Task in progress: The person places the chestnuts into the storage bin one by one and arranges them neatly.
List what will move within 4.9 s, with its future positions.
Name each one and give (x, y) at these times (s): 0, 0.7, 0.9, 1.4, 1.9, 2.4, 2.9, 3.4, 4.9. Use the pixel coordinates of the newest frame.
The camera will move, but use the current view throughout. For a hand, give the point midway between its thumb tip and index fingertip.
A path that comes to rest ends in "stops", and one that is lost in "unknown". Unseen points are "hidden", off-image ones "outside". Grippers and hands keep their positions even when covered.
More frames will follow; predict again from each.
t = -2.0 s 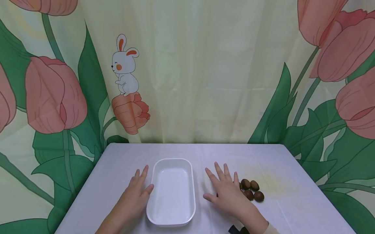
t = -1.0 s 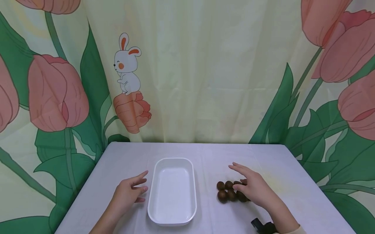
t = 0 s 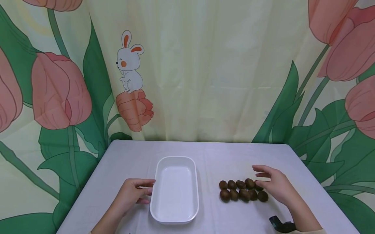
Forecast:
brown chestnut: (258, 186) (258, 186) (258, 185) (258, 185) (259, 181) (251, 177) (238, 174) (225, 171) (187, 161)
right hand: (257, 175) (262, 182) (262, 184) (260, 184) (261, 181) (254, 177) (241, 175) (227, 173) (188, 163)

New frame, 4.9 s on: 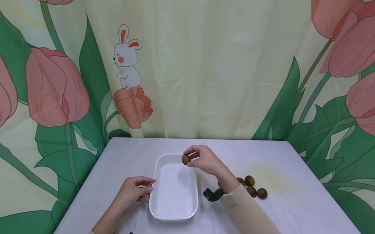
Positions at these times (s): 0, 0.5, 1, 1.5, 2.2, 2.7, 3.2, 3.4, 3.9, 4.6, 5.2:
brown chestnut: (186, 159) (177, 159) (172, 158) (167, 163) (167, 168) (164, 171) stops
right hand: (187, 161) (178, 161) (173, 159) (168, 164) (168, 170) (167, 171) (166, 170) (166, 169) (167, 167) (172, 163) (181, 161)

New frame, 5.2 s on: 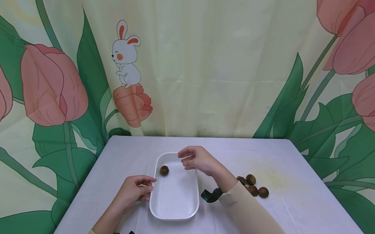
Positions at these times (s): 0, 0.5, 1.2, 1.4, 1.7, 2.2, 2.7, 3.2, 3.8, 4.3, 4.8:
right hand: (182, 161) (194, 164) (216, 168) (223, 168) (234, 168) (251, 168) (260, 172) (263, 183) (264, 191) (264, 193) (264, 188)

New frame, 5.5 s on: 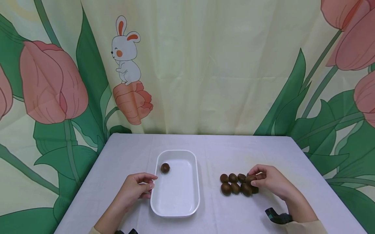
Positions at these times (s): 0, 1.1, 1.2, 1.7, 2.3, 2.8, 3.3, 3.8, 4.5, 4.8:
brown chestnut: (251, 180) (230, 172) (227, 171) (216, 170) (201, 167) (188, 167) (178, 168) (171, 166) (168, 172) (169, 173)
right hand: (252, 180) (231, 173) (230, 172) (218, 170) (202, 168) (189, 167) (179, 169) (171, 167) (168, 174) (170, 174)

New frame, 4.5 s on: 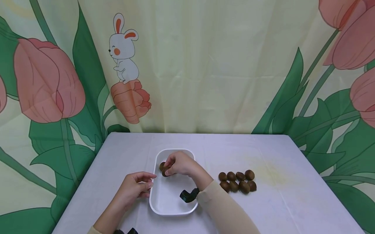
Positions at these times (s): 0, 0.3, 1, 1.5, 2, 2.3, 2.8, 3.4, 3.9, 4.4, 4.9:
right hand: (167, 173) (168, 173) (170, 175) (170, 175) (169, 174) (169, 173) (170, 171) (177, 168) (187, 168) (202, 167) (220, 168)

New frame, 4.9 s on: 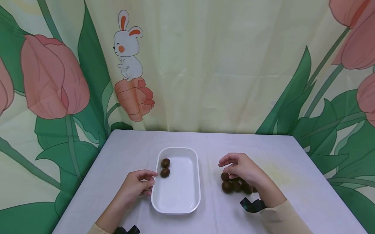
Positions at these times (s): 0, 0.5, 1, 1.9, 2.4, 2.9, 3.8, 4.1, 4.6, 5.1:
brown chestnut: (253, 175) (253, 175) (253, 175) (253, 175) (252, 174) (252, 170) (231, 167) (222, 166) (207, 164) (196, 164)
right hand: (223, 168) (240, 169) (253, 168) (254, 173) (254, 173) (254, 169) (233, 167) (223, 166) (209, 165) (198, 164)

